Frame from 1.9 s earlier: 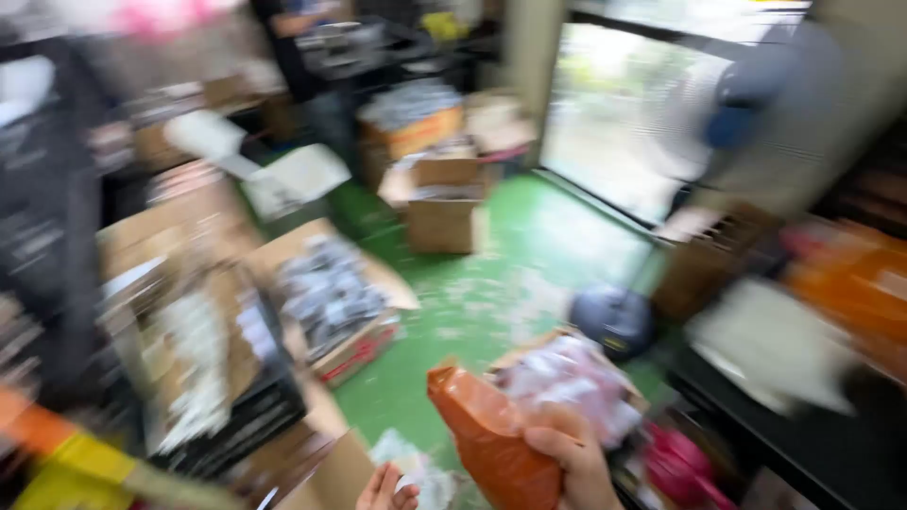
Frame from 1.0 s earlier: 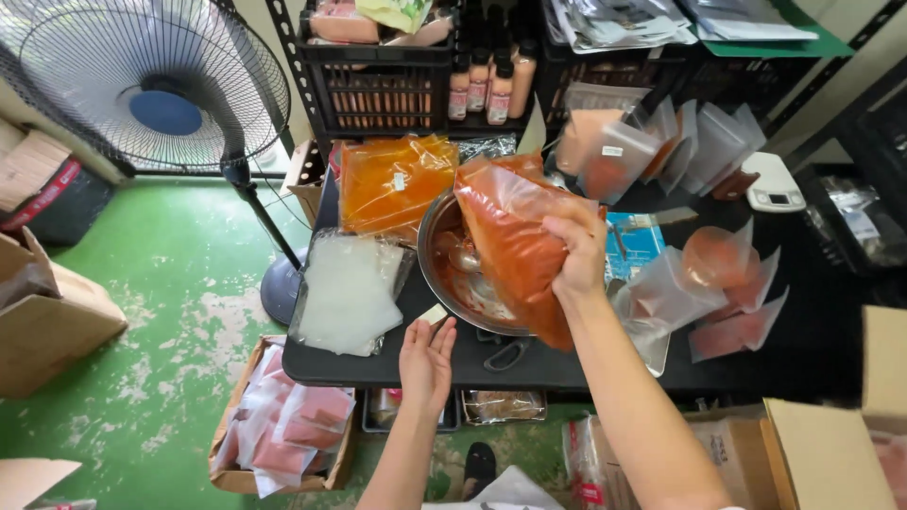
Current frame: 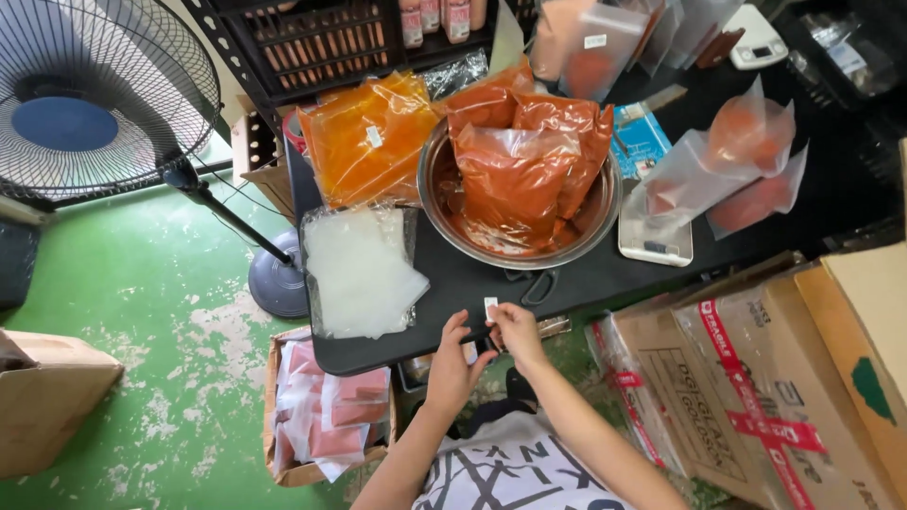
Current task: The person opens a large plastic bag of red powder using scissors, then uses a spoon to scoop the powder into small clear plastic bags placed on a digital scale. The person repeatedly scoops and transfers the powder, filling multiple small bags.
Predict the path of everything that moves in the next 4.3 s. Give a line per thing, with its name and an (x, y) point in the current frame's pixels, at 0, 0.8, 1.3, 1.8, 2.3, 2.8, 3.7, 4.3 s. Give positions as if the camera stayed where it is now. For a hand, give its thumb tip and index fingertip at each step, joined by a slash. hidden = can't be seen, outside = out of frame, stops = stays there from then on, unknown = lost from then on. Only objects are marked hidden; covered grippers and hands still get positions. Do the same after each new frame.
small white label sticker: (490, 307) (489, 336) hidden hidden hidden hidden hidden hidden
left hand: (493, 348)/(469, 332) (484, 333)/(471, 314) (584, 243)/(580, 239) (538, 197)/(529, 183) (538, 195)/(535, 193) (531, 194)/(529, 194) (544, 193)/(543, 191) (547, 195)/(536, 191)
right hand: (491, 310)/(487, 317) (497, 325)/(505, 346) (592, 175)/(620, 161) (554, 154)/(580, 133) (561, 158)/(585, 145) (564, 168)/(583, 157) (563, 174)/(583, 170) (562, 180)/(581, 173)

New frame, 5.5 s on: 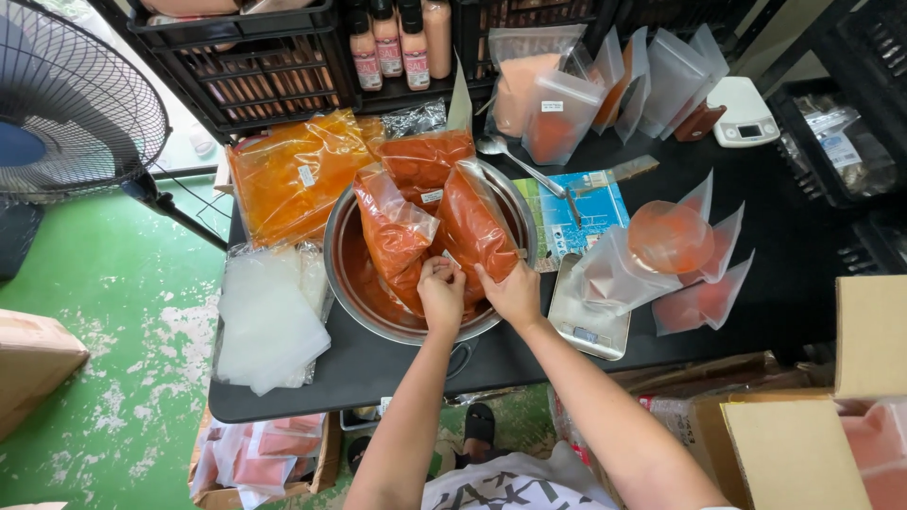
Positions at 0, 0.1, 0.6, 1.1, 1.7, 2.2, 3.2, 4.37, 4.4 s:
large plastic bag of red powder: (394, 232) (394, 232) (394, 232) (394, 232) (394, 232) (394, 232) (394, 232) (416, 224) (416, 221)
small white label sticker: (451, 261) (450, 261) (450, 259) (449, 258) (449, 261) (420, 316) (406, 406) hidden hidden
left hand: (456, 270)/(454, 262) (454, 269)/(451, 262) (456, 270)/(453, 266) (459, 269)/(456, 265) (450, 271)/(447, 275) (417, 326)/(413, 331) (322, 415)/(320, 424) (433, 278)/(408, 237) (431, 278)/(406, 235)
right hand: (472, 260)/(496, 258) (473, 259)/(496, 259) (474, 259)/(497, 261) (475, 260)/(495, 262) (483, 252)/(507, 250) (460, 307)/(462, 304) (412, 388)/(421, 403) (420, 234)/(456, 198) (418, 233)/(447, 199)

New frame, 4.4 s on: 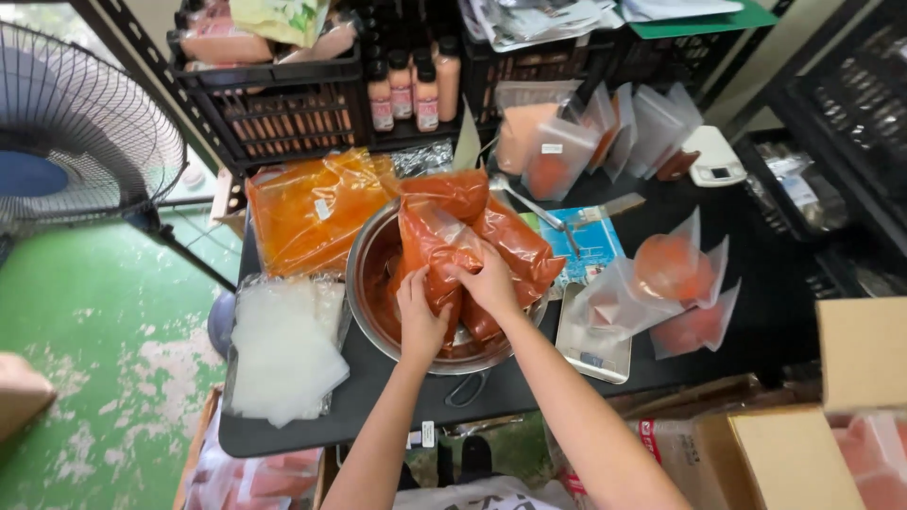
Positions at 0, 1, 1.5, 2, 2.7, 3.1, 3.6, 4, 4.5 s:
large plastic bag of red powder: (437, 255) (488, 257) (461, 266) (426, 289) (435, 294) (441, 304) (438, 309) (435, 309) (417, 302)
metal spoon: hidden (428, 290) (430, 329) (443, 278) (552, 327) (559, 340) (520, 368) stops
left hand: (450, 309)/(428, 268) (449, 318)/(449, 322) (416, 312)/(425, 319) (444, 284)/(448, 276) (455, 278)/(434, 253) (457, 280)/(432, 276) (452, 288)/(430, 278) (451, 297)/(443, 289) (485, 290)/(485, 289)
right hand: (441, 267)/(465, 235) (517, 276)/(527, 275) (490, 269)/(497, 268) (433, 292)/(441, 254) (607, 341)/(596, 333) (571, 363)/(567, 354) (478, 381)/(480, 374) (452, 388)/(459, 388) (455, 391)/(482, 396)

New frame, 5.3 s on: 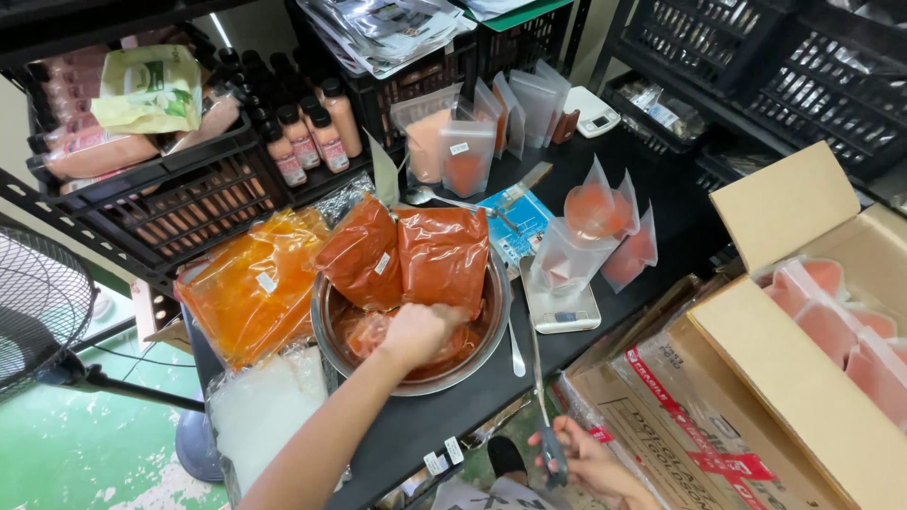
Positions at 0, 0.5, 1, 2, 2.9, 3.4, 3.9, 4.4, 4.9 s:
large plastic bag of red powder: (404, 344) (418, 326) (420, 326) (421, 332) (425, 334) (427, 334) (425, 333) (420, 334) (417, 333)
gray-handled scissors: (546, 425) (562, 324) (539, 294) (519, 278) (517, 279) (517, 277) (512, 274) (498, 280) (493, 289)
left hand: (444, 329)/(464, 315) (440, 285)/(439, 285) (438, 294)/(438, 292) (442, 289)/(441, 283) (454, 302)/(450, 282) (457, 298)/(452, 269) (450, 285)/(449, 281) (453, 283)/(452, 285) (402, 311)/(399, 305)
right hand: (546, 463)/(551, 436) (561, 382)/(581, 315) (566, 351)/(562, 272) (562, 324)/(541, 245) (560, 326)/(539, 247) (561, 326)/(541, 246) (560, 322)/(536, 241) (535, 328)/(513, 251) (527, 333)/(511, 260)

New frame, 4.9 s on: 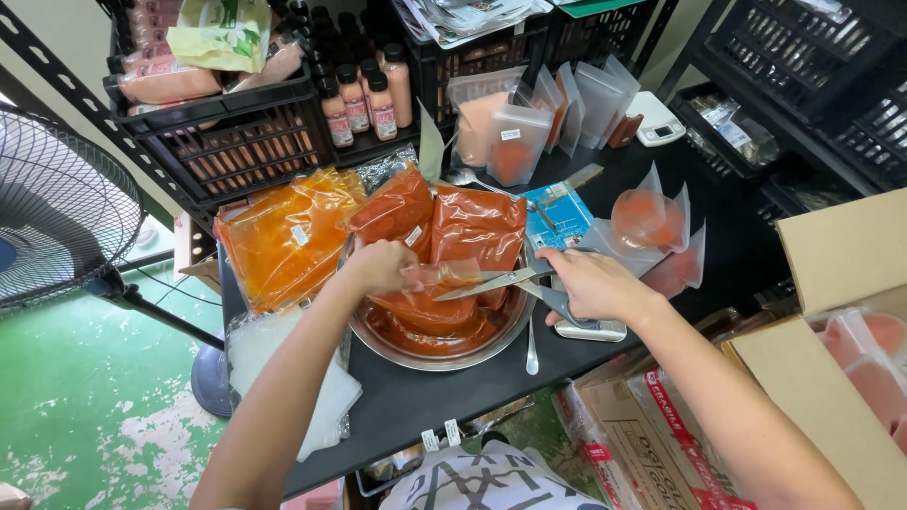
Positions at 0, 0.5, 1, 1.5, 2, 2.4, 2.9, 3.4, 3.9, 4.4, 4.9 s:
large plastic bag of red powder: (434, 309) (436, 305) (435, 305) (435, 303) (429, 308) (428, 309) (420, 311) (416, 313) (416, 295) stops
gray-handled scissors: (520, 276) (518, 274) (522, 272) (512, 277) (484, 288) (473, 292) (455, 289) (445, 286) (417, 282) (511, 288) (571, 371)
powder-stained clear plastic strip: hidden hidden hidden hidden hidden hidden hidden (419, 263) (402, 236) (455, 209) (556, 211)
left hand: (422, 285)/(419, 279) (425, 274)/(422, 276) (384, 275)/(383, 271) (394, 265)/(393, 267) (388, 270)/(388, 271) (386, 269)/(386, 270) (384, 270)/(383, 273) (383, 268)/(383, 270) (387, 246)/(384, 250) (438, 233)/(441, 232) (543, 220)/(546, 227)
right hand: (545, 330)/(541, 253) (541, 328)/(540, 251) (549, 313)/(544, 254) (531, 330)/(527, 262) (498, 337)/(500, 275) (480, 338)/(494, 281) (462, 336)/(484, 275) (454, 330)/(474, 274) (451, 304)/(438, 271) (506, 331)/(533, 298) (567, 401)/(580, 373)

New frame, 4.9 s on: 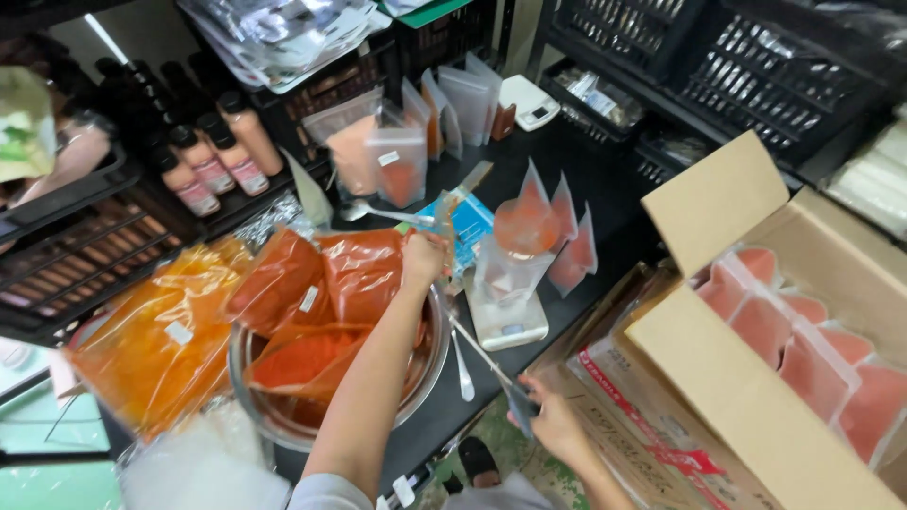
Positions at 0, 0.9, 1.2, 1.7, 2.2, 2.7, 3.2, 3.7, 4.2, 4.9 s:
large plastic bag of red powder: (305, 371) (305, 371) (305, 371) (314, 368) (328, 361) (355, 353) (353, 344) (345, 341) (338, 348) (351, 341)
gray-handled scissors: (506, 382) (436, 423) (395, 442) stops
metal spoon: (462, 368) (462, 368) (462, 368) (462, 368) (462, 368) (462, 368) (462, 364) (462, 360) (462, 357) (474, 383)
left hand: (440, 241)/(445, 246) (379, 269)/(392, 257) (310, 327)/(316, 314) (258, 359)/(244, 341) (233, 364)/(264, 340) (262, 361)/(293, 328) (290, 341)/(315, 338) (270, 346)/(315, 329) (267, 363)/(301, 342) (296, 391)/(290, 357)
right hand: (508, 416)/(515, 381) (426, 434)/(439, 401) (389, 450)/(398, 425) (457, 387)/(450, 380) (374, 331)/(383, 320) (399, 338)/(408, 312) (365, 318)/(387, 323) (374, 322)/(382, 321) (465, 368)/(473, 351) (508, 436)/(503, 436)

